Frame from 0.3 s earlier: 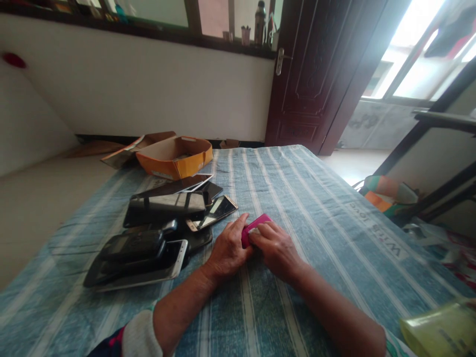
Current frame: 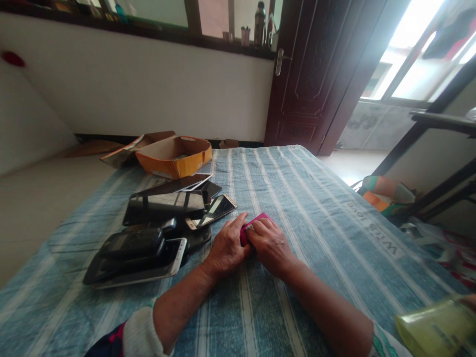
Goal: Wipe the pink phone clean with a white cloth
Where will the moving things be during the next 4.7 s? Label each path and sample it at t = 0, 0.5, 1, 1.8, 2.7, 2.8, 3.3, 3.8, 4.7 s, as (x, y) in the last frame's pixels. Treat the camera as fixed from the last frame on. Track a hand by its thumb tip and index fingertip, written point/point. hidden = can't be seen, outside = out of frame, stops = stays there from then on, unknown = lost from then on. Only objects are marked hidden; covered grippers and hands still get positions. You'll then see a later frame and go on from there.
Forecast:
left hand: (250, 242)/(247, 215) (251, 243)/(250, 216) (252, 246)/(250, 219) (250, 248)/(250, 223) (245, 244)/(243, 220) (242, 241)/(241, 219) (236, 236)/(233, 214) (233, 237)/(238, 219) (235, 238)/(240, 237)
right hand: (247, 238)/(248, 240) (253, 240)/(252, 244) (257, 242)/(253, 247) (250, 238)/(247, 240) stops

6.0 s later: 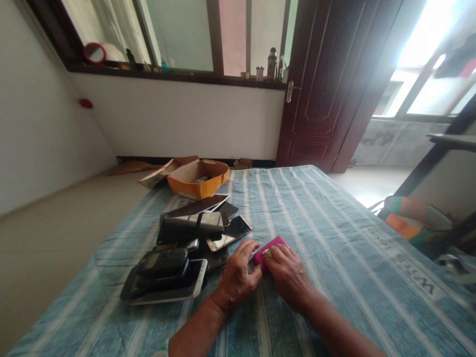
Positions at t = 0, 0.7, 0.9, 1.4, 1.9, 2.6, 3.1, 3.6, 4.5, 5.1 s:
pink phone: (269, 250) (268, 256) (272, 251) (269, 254) (268, 256) (271, 257) (274, 253) (280, 256) stops
small white cloth: (266, 253) (263, 250) (261, 249) (273, 249) (265, 244) (282, 246) (266, 257) (269, 261) (273, 259) (275, 258)
left hand: (257, 263)/(261, 247) (260, 272)/(264, 246) stops
right hand: (266, 265)/(263, 266) (275, 250)/(272, 253) (261, 261)/(261, 262) (275, 258)/(271, 260) (267, 250)/(266, 254) (285, 256)/(277, 253) (269, 270)/(261, 265) (273, 277)/(262, 263) (275, 276)/(267, 267) (279, 268)/(272, 269)

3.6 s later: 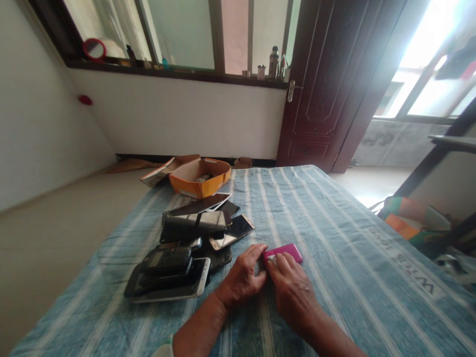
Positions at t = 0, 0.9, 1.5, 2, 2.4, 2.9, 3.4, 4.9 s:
right hand: (276, 276)/(265, 262) (277, 275)/(270, 265) (281, 267)/(274, 268) (277, 267)/(271, 269) (270, 255)/(268, 260) (275, 271)/(269, 268) (278, 260)/(274, 264) (277, 265)/(270, 268)

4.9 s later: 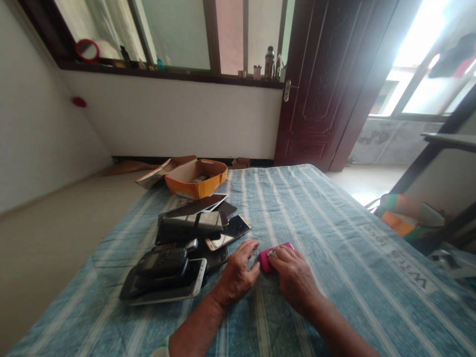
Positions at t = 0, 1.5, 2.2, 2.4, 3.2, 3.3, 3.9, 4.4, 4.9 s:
small white cloth: (271, 255) (272, 254) hidden hidden hidden hidden (273, 257) (287, 256) (273, 263)
left hand: (257, 262)/(261, 245) (258, 261)/(266, 269) (261, 266)/(270, 273) stops
right hand: (274, 265)/(267, 268) (275, 263)/(268, 267) (293, 249)/(286, 253) (293, 253)/(285, 255) (266, 254)/(265, 257) (273, 251)/(270, 256) (277, 270)/(270, 269) (295, 270)/(282, 263) (281, 277)/(269, 266)

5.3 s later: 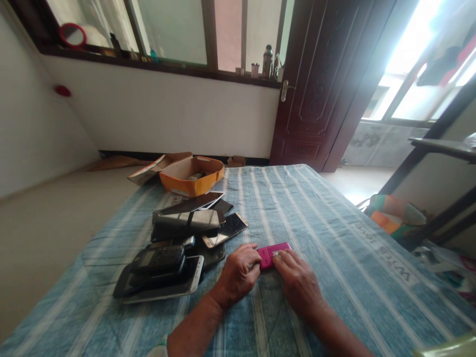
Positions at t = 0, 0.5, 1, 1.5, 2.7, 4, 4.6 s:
small white cloth: (276, 255) (270, 254) (268, 250) (268, 251) hidden (277, 254) (268, 253)
right hand: (285, 267)/(271, 260) (275, 266)/(266, 265) (273, 261)/(266, 263) (272, 262)/(264, 261) (273, 249)/(270, 254) (284, 266)/(273, 265) (271, 266)/(264, 267)

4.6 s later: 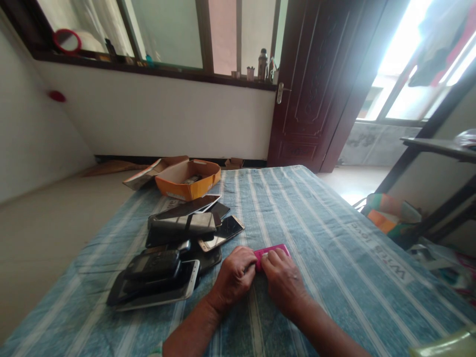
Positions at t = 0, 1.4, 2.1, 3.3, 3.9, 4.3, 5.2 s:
pink phone: (271, 255) (268, 258) (270, 257) (267, 246) (272, 238) (278, 234) (274, 232)
small white cloth: (265, 256) hidden (283, 256) (281, 240) (283, 236) (283, 236) (284, 233)
left hand: (252, 263)/(261, 268) (260, 271)/(266, 259) (260, 273)/(265, 259) (260, 252)/(262, 256) (266, 245)/(268, 247) (276, 238)/(277, 243) (272, 237)/(276, 233)
right hand: (268, 268)/(262, 269) (275, 252)/(270, 257) (291, 261)/(278, 254) (287, 241)/(275, 231) (286, 239)/(278, 229) stops

